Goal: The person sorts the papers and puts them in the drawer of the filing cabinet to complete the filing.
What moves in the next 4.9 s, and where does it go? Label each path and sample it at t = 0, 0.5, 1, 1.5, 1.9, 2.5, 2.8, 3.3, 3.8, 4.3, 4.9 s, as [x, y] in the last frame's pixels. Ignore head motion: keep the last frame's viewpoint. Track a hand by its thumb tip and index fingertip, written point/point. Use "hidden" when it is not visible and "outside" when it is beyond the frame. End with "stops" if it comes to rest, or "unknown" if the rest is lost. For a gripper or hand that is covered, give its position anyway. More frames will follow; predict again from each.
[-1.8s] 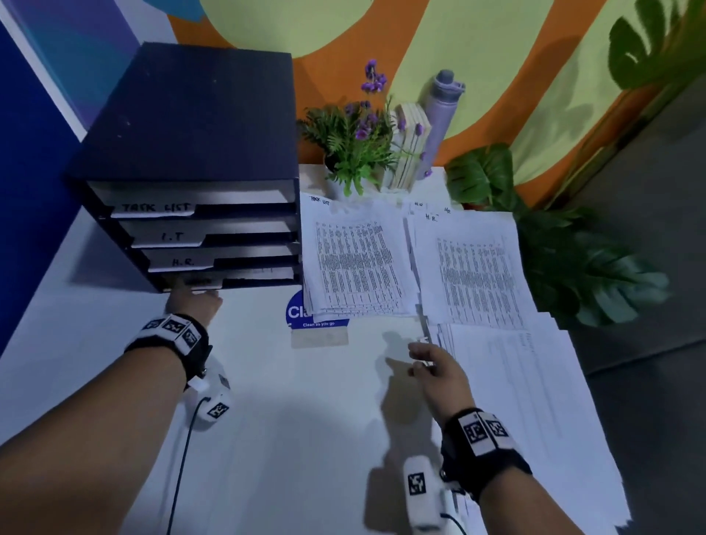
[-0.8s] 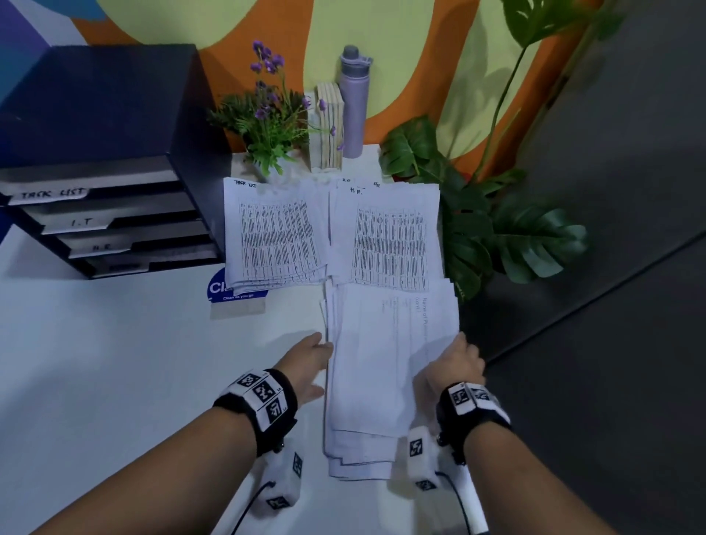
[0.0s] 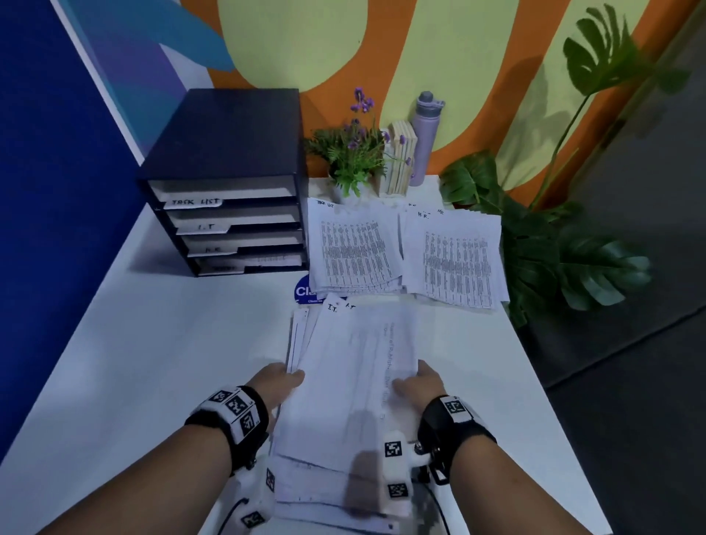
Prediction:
paper stack marked I.T.: [347, 397] [270, 272] [263, 291] [281, 284] [251, 279] [268, 282] [264, 278] [256, 288] [236, 285] [240, 234] [255, 217]
left hand: [311, 366]/[299, 379] [228, 286]/[201, 252] [182, 231]/[192, 247] [241, 286]/[215, 252] [183, 233]/[189, 246] [233, 284]/[201, 261] [228, 288]/[214, 264] [216, 298]/[205, 278] [197, 316]/[195, 306] [192, 238]/[194, 235] [220, 233]/[209, 227]
right hand: [399, 385]/[401, 373] [336, 285]/[352, 250] [340, 262]/[322, 234] [334, 281]/[345, 239] [318, 250]/[307, 216] [319, 273]/[331, 235] [307, 285]/[315, 251] [297, 290]/[306, 266] [292, 273]/[288, 264] [291, 257]/[298, 248] [383, 299]/[380, 293]

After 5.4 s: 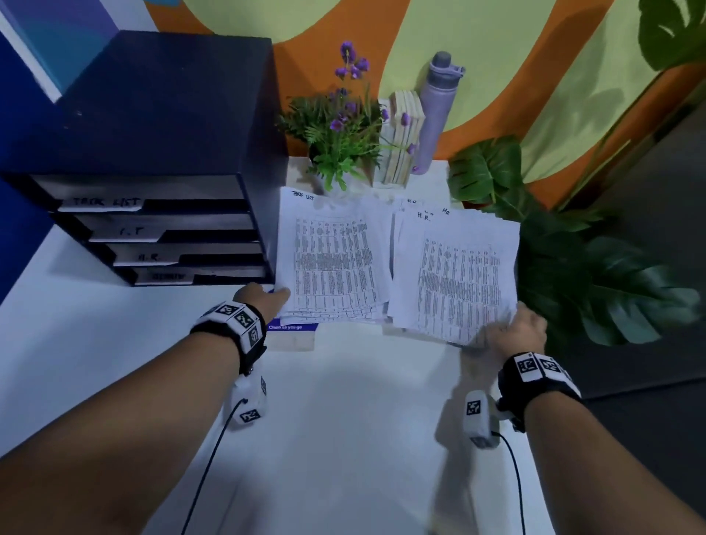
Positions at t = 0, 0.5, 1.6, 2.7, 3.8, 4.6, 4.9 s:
paper stack marked H.R.: [455, 274] [450, 274] [297, 267] [203, 398] [220, 374] [212, 399] [236, 390]
paper stack marked Task List: [334, 257] [354, 254] outside stops
left hand: [286, 285]/[264, 297] [311, 301]/[291, 294] [185, 353]/[193, 339] [14, 346]/[2, 313] [103, 351]/[81, 309] outside/[39, 321] [147, 386]/[121, 342]
right hand: [494, 326]/[518, 307] [486, 301]/[495, 292] [392, 350]/[397, 330] [280, 387]/[240, 357] [250, 402]/[267, 368] [270, 388]/[287, 341] [291, 375]/[309, 338]

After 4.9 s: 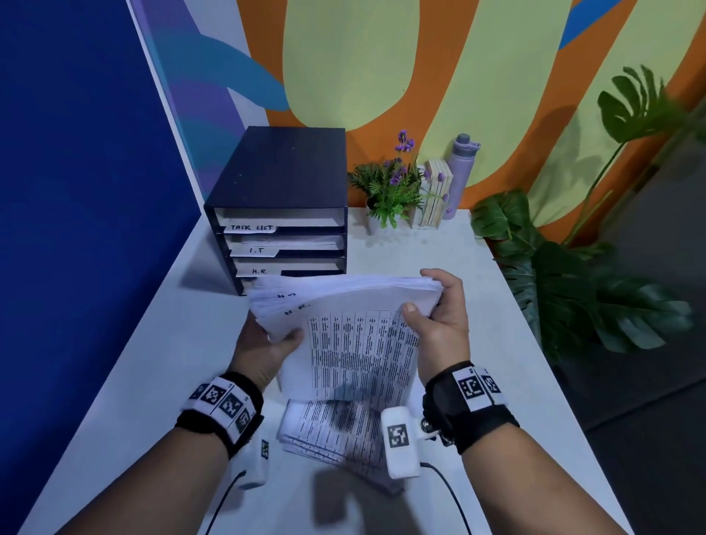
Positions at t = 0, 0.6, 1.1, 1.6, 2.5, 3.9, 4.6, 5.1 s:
paper stack marked H.R.: [351, 340] [353, 347] [354, 338] [347, 325] [352, 316] [300, 355] [289, 293] [296, 261]
left hand: [301, 330]/[285, 302] [304, 339]/[293, 307] [303, 334]/[287, 303] [294, 277]/[282, 276] [311, 307]/[300, 283] [265, 353]/[264, 337] [247, 331]/[251, 324] [257, 270]/[259, 270]
right hand: [404, 309]/[423, 276] [401, 355]/[407, 314] [410, 327]/[434, 280] [408, 303]/[403, 262] [410, 297]/[424, 267] [347, 341]/[342, 334] [325, 293]/[329, 296] [361, 315]/[357, 311]

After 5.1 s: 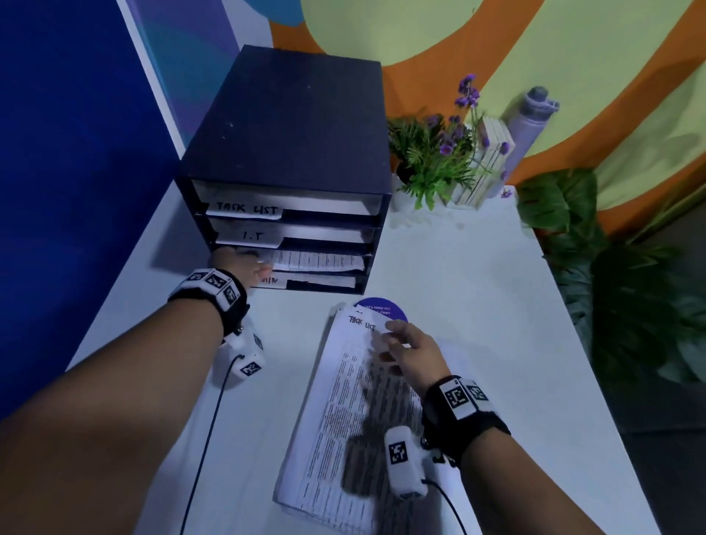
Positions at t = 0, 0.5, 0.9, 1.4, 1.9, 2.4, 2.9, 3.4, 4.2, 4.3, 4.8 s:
paper stack marked Task List: [359, 419] [388, 444] [429, 476] [412, 474] [406, 512] outside hidden hidden [348, 501] [318, 491] [269, 346]
left hand: [254, 259]/[255, 257] [303, 346]/[305, 340] [342, 407]/[334, 400] [322, 405]/[307, 394] [330, 416]/[316, 399] [307, 364]/[277, 318] [298, 296]/[274, 301] [340, 365]/[298, 310] [261, 350]/[254, 336] [247, 358]/[243, 340] [211, 349]/[223, 325]
right hand: [390, 336]/[384, 329] [454, 374]/[462, 362] [452, 420]/[478, 410] [434, 404]/[431, 387] [426, 420]/[426, 401] [445, 366]/[475, 325] [476, 352]/[468, 316] [469, 375]/[505, 331] [406, 357]/[401, 352] [387, 351]/[381, 349] [366, 274]/[358, 278]

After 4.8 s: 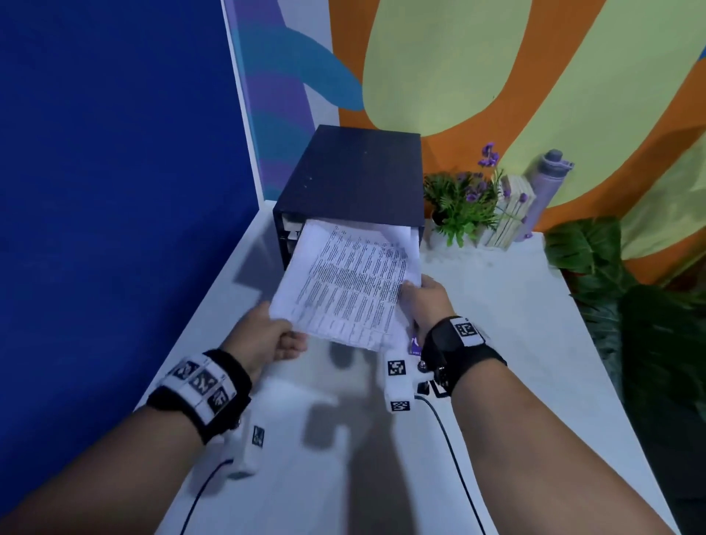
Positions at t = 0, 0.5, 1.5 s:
paper stack marked Task List: [351, 281] [332, 280] [342, 255]
left hand: [287, 329]/[296, 314] [275, 293]/[281, 286] [284, 274]/[295, 261]
right hand: [402, 284]/[396, 288] [385, 295]/[383, 293] [400, 250]/[403, 247]

